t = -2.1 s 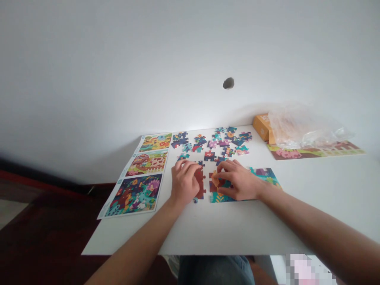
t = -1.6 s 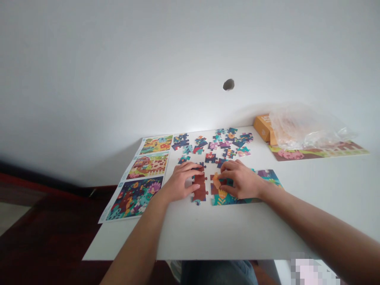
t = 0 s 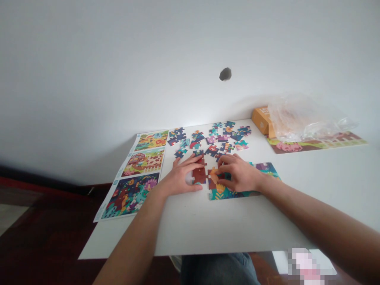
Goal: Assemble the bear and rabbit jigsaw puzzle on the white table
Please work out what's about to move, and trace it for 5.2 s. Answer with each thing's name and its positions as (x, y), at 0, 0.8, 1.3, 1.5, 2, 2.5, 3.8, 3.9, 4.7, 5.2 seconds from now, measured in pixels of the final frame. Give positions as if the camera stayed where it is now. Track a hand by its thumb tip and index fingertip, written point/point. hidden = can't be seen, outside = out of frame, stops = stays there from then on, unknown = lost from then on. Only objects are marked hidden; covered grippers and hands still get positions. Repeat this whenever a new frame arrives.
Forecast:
brown bear puzzle section: (199, 170) (202, 170) (203, 169) (202, 169) (202, 170) (202, 168) (202, 169) (202, 170) (199, 179) (199, 179)
teal rabbit puzzle section: (243, 183) (243, 183) (243, 183) (243, 183) (243, 183) (243, 183) (243, 183) (244, 184) (243, 197) (244, 195)
left hand: (201, 188)/(204, 166) (204, 186)/(205, 170) (202, 181)/(206, 172) (203, 185)/(208, 173) (202, 182)/(208, 174) (207, 174)/(212, 174) (198, 184)/(205, 178) (199, 185)/(204, 179) (197, 168)/(201, 164) (196, 160)/(202, 158)
right hand: (220, 182)/(219, 179) (219, 182)/(220, 178) (220, 182)/(220, 178) (220, 182)/(220, 178) (220, 182)/(220, 178) (220, 181)/(220, 178) (219, 182)/(220, 178) (219, 183)/(219, 180) (221, 176)/(219, 171) (227, 162)/(225, 155)

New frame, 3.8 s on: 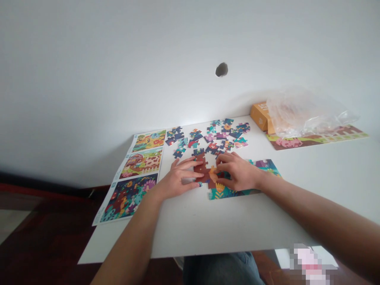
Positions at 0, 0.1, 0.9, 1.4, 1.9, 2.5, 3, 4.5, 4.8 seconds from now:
brown bear puzzle section: (201, 169) (201, 170) (199, 179) stops
teal rabbit puzzle section: (243, 181) (244, 182) (243, 196) stops
dark navy puzzle piece: (218, 156) (218, 156) (218, 156) (223, 157) (224, 155) (224, 155) (224, 157) (226, 161) (222, 162)
left hand: (198, 184)/(204, 177) (198, 185)/(204, 179) (195, 168)/(200, 164) (195, 160)/(200, 157) (197, 167)/(202, 163) (176, 154)/(184, 149) (189, 158)/(194, 159) (201, 193)/(205, 165) (203, 192)/(207, 168)
right hand: (218, 181)/(219, 177) (218, 183)/(218, 179) (220, 175)/(218, 170) (226, 161)/(224, 154) (218, 185)/(211, 176) (218, 178)/(215, 172) (227, 160)/(225, 154) (229, 166)/(230, 157) (226, 166)/(226, 157)

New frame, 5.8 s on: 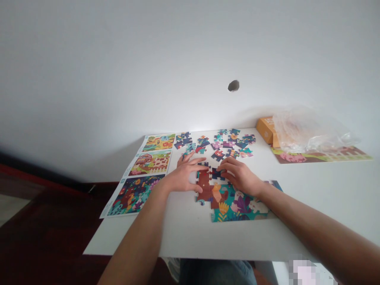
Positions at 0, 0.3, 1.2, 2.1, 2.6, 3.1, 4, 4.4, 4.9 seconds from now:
dark navy puzzle piece: (216, 174) (215, 177) (215, 179) (229, 162) (231, 159) (230, 160) hidden hidden hidden
right hand: (225, 172)/(217, 171) (222, 175)/(215, 173) (219, 184)/(215, 178) (231, 163)/(234, 156) (236, 159)/(237, 152) (236, 160)/(237, 153) (223, 169)/(221, 161) stops

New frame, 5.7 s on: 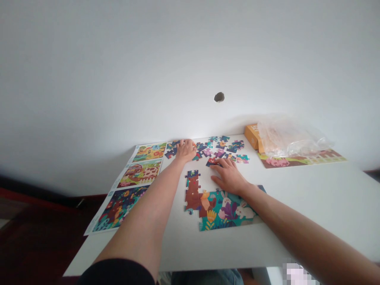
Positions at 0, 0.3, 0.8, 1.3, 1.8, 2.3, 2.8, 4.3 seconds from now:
blue and orange puzzle piece: hidden hidden (193, 139) (197, 169) (207, 179) stops
left hand: (195, 148)/(194, 145) (196, 147)/(192, 145) (189, 142)/(190, 143) (195, 167)/(191, 168) (193, 164)/(196, 165) (191, 169)/(201, 170) (190, 170)/(201, 165) (193, 172)/(201, 172)
right hand: (213, 176)/(210, 167) (213, 176)/(210, 168) (214, 177)/(211, 168) (213, 174)/(209, 156) (209, 183)/(206, 176) (210, 183)/(207, 179) (210, 181)/(209, 180) (209, 185)/(208, 178)

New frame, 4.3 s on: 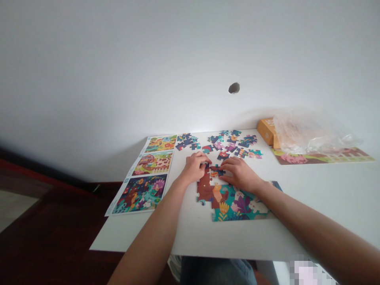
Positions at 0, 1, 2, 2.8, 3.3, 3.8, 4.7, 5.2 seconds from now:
left hand: (203, 164)/(211, 164) (204, 164)/(212, 164) (204, 164)/(213, 163) (204, 164)/(213, 164) (205, 164)/(213, 164) (212, 174)/(215, 165) (213, 184)/(218, 167) (206, 163)/(210, 162)
right hand: (220, 177)/(219, 171) (221, 174)/(218, 170) (223, 174)/(216, 169) (221, 183)/(217, 178) (223, 184)/(217, 181) (224, 183)/(218, 181) (223, 183)/(216, 182) (230, 181)/(220, 181)

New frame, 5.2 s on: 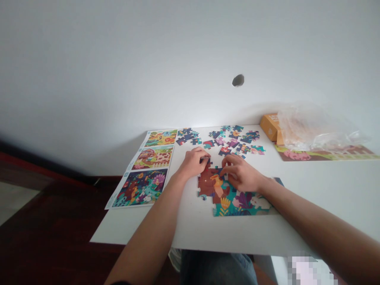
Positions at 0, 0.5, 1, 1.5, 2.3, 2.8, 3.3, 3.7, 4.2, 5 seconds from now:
navy puzzle piece with red flower: (225, 150) (225, 150) (225, 150) (225, 150) (225, 150) (225, 150) (225, 150) (225, 150) (228, 156) (228, 159)
left hand: (207, 158)/(211, 158) (219, 166)/(221, 159) (220, 166)/(223, 162) (219, 166)/(223, 162) (217, 162)/(221, 158) (195, 151)/(191, 144) (200, 152)/(201, 149) (208, 156)/(210, 154) (208, 158)/(211, 154) (207, 156)/(208, 151)
right hand: (231, 177)/(221, 177) (221, 221)/(207, 205) (218, 215)/(207, 201) (217, 215)/(207, 201) (215, 215)/(206, 200) (219, 190)/(214, 188) (235, 165)/(229, 162) (241, 162)/(232, 155) (233, 163)/(229, 159) (233, 162)/(230, 158)

